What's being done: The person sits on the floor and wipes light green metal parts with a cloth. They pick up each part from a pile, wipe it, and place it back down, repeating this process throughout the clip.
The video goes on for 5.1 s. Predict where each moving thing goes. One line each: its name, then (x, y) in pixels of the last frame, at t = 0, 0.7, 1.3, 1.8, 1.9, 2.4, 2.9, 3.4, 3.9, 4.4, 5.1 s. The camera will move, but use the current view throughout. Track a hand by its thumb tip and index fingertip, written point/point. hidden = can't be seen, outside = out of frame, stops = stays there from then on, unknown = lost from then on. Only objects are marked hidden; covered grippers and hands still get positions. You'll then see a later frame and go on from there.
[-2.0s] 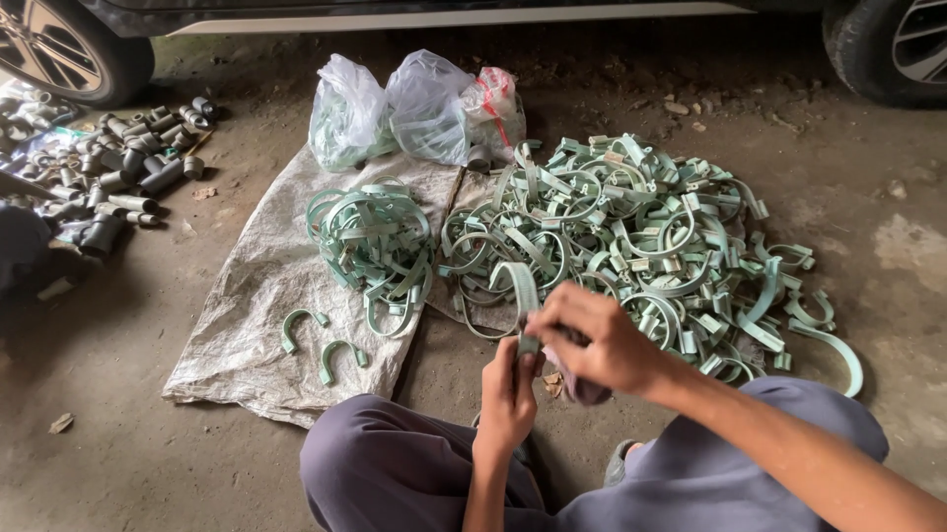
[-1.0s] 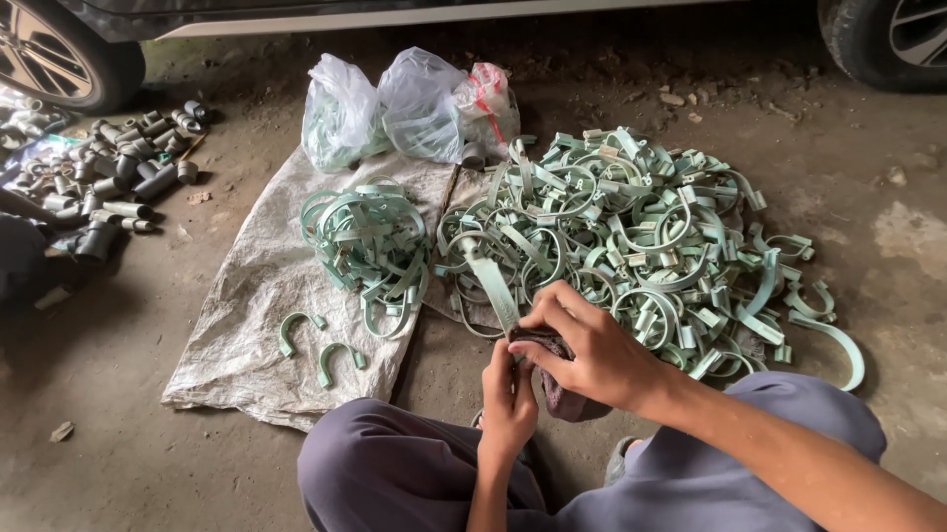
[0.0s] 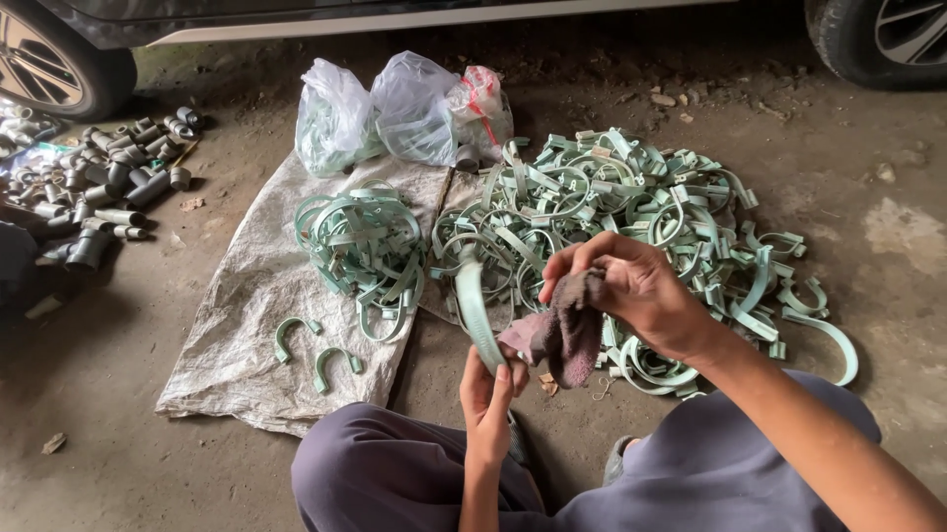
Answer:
light green U-shaped metal clamp: (473, 307) (443, 336) (451, 334) (433, 341) (429, 345) (474, 332) (444, 344) (415, 357) (421, 356) (422, 354) (474, 330)
dark mauve cloth: (565, 331) (533, 376) (556, 386) (564, 364) (563, 367) (584, 364) (529, 372) (524, 379) (521, 361) (522, 379) (568, 418)
left hand: (506, 365)/(515, 360) (498, 352)/(475, 333) (514, 353)/(486, 330) (486, 346)/(460, 333) (467, 344)/(448, 327) (563, 379)/(506, 325) (494, 352)/(476, 352) (472, 362)/(446, 355) (485, 379)/(452, 353) (490, 368)/(454, 349) (538, 374)/(512, 335)
right hand: (579, 293)/(577, 281) (532, 370)/(509, 342) (549, 328)/(546, 326) (553, 324)/(538, 283) (561, 304)/(547, 279) (546, 356)/(540, 333) (578, 335)/(556, 342) (557, 335)/(531, 331) (556, 334)/(540, 337) (537, 366)/(529, 364) (533, 363)/(535, 348)

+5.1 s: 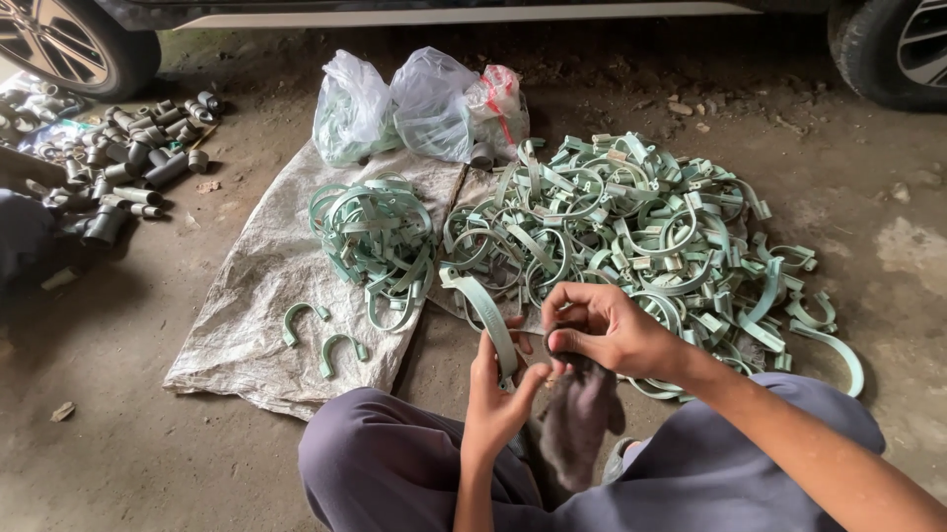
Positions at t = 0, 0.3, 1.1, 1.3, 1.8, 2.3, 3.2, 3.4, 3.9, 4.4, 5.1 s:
light green U-shaped metal clamp: (488, 315) (516, 311) (526, 310) (522, 308) (534, 342) (509, 338) (458, 348) (460, 349) (457, 343) (468, 349) (526, 324)
dark mauve cloth: (579, 402) (603, 349) (577, 372) (561, 372) (576, 390) (563, 379) (538, 355) (543, 360) (558, 335) (545, 360) (559, 391)
left hand: (550, 359)/(525, 322) (535, 358)/(549, 351) (533, 379)/(527, 397) (527, 385)/(530, 393) (546, 422)/(561, 416) (521, 374)/(534, 376) (514, 363)/(505, 372) (517, 365)/(508, 367) (506, 357)/(501, 365) (519, 369)/(512, 367) (515, 355)/(529, 363)
right hand: (547, 347)/(549, 334) (544, 310)/(544, 317) (542, 322)/(537, 304) (563, 341)/(543, 349) (560, 345)/(548, 340) (525, 355)/(522, 325) (512, 318)/(509, 310) (518, 298)/(518, 296) (540, 303)/(538, 288) (523, 316)/(519, 308) (558, 322)/(554, 319)

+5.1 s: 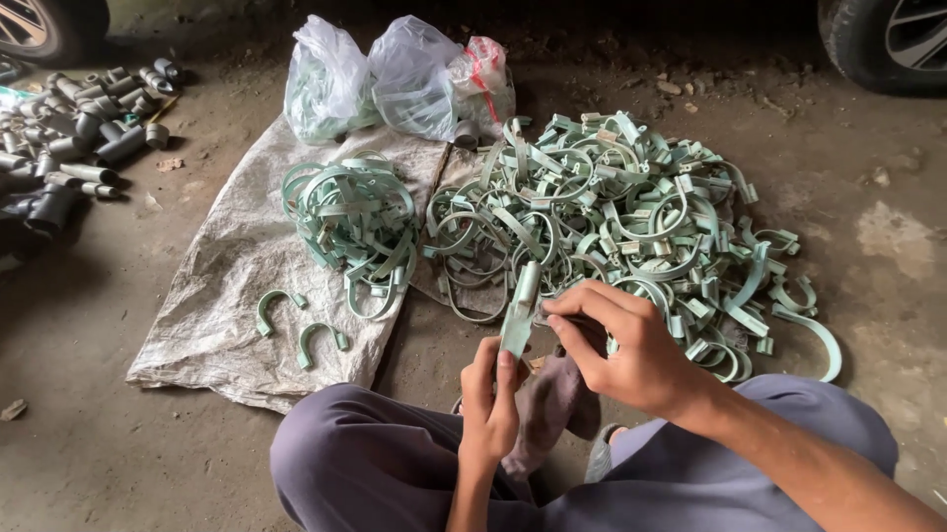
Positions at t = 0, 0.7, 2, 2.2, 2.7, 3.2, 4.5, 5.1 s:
light green U-shaped metal clamp: (518, 319) (499, 325) (498, 332) (505, 336) (511, 350) (513, 345) (503, 336) (498, 338)
dark mauve cloth: (556, 396) (537, 365) (552, 370) (557, 380) (588, 374) (566, 376) (559, 381) (542, 382)
left hand: (506, 353)/(521, 361) (512, 358)/(514, 354) (488, 375)/(508, 384) (496, 379)/(514, 387) (480, 373)/(500, 378) (487, 371)/(504, 386) (494, 374)/(511, 385) (490, 377)/(496, 399)
right hand: (555, 321)/(551, 317) (520, 322)/(511, 308) (521, 319)/(518, 310) (533, 304)/(526, 299) (562, 300)/(562, 289) (536, 306)/(533, 296) (529, 307)/(526, 299) (524, 339)/(518, 332)

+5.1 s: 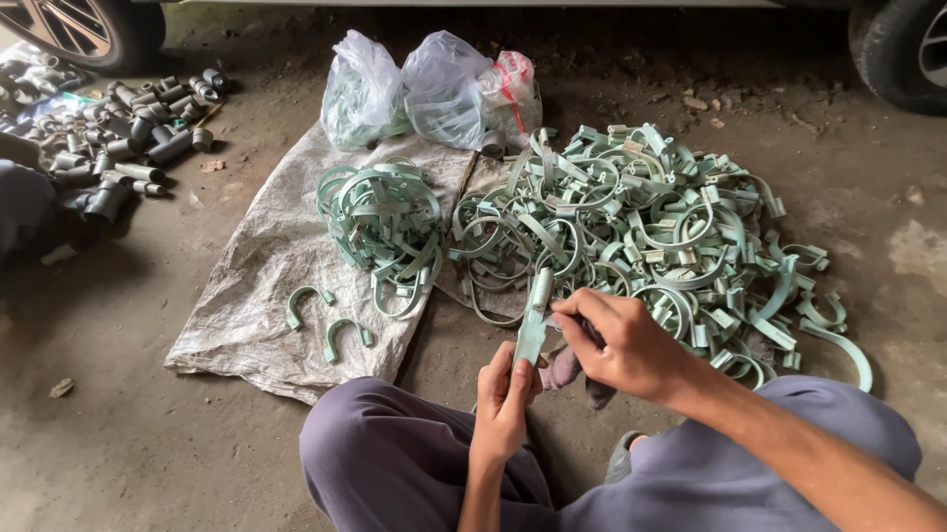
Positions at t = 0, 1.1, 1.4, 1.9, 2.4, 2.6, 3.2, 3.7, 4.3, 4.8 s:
light green U-shaped metal clamp: (533, 325) (521, 313) (521, 314) (511, 308) (547, 321) (550, 326) (577, 323) (554, 304) (551, 318) (546, 318)
dark mauve cloth: (574, 366) (580, 386) (579, 377) (588, 392) (592, 382) (589, 389) (614, 360) (591, 396) (588, 346) (579, 363)
left hand: (524, 360)/(528, 382) (526, 346)/(525, 362) (526, 345)/(525, 359) (515, 341)/(521, 354) (550, 350)/(547, 363) (551, 354)/(544, 369) (571, 370)/(584, 367) (542, 363)/(554, 353) (545, 361)/(554, 366) (544, 361)/(553, 364)
right hand: (558, 326)/(553, 319) (546, 325)/(543, 312) (561, 324)/(561, 323) (569, 346)/(575, 345) (560, 337)/(561, 332) (565, 348)/(571, 348) (586, 314)/(583, 307) (557, 341)/(554, 337) (560, 304)/(555, 295) (553, 303)/(552, 292)

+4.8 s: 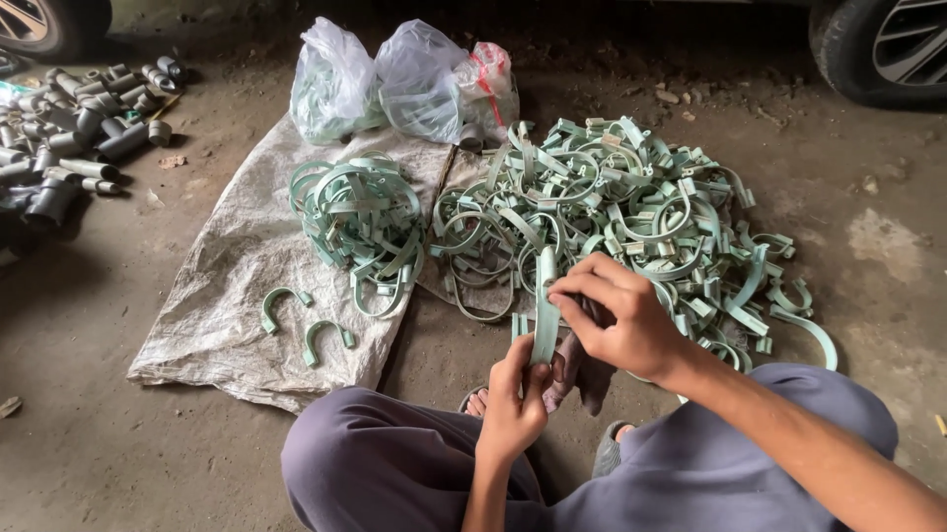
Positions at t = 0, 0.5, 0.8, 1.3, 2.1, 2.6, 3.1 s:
light green U-shaped metal clamp: (545, 315) (539, 316) (571, 327) (569, 323) (569, 323) (525, 320) (523, 332)
dark mauve cloth: (583, 361) (578, 356) (610, 353) (615, 335) (598, 343) (608, 357) (630, 366)
left hand: (544, 359)/(553, 361) (541, 359)/(551, 348) (569, 368)/(577, 359) (565, 367)/(578, 358) (567, 369)/(576, 360) (521, 377)/(528, 369) (490, 350)/(499, 371)
right hand: (554, 300)/(552, 288) (548, 337)/(544, 324) (573, 298)/(574, 291) (582, 300)/(579, 294) (580, 312)/(570, 293) (588, 306)/(580, 298) (585, 297)/(586, 284)

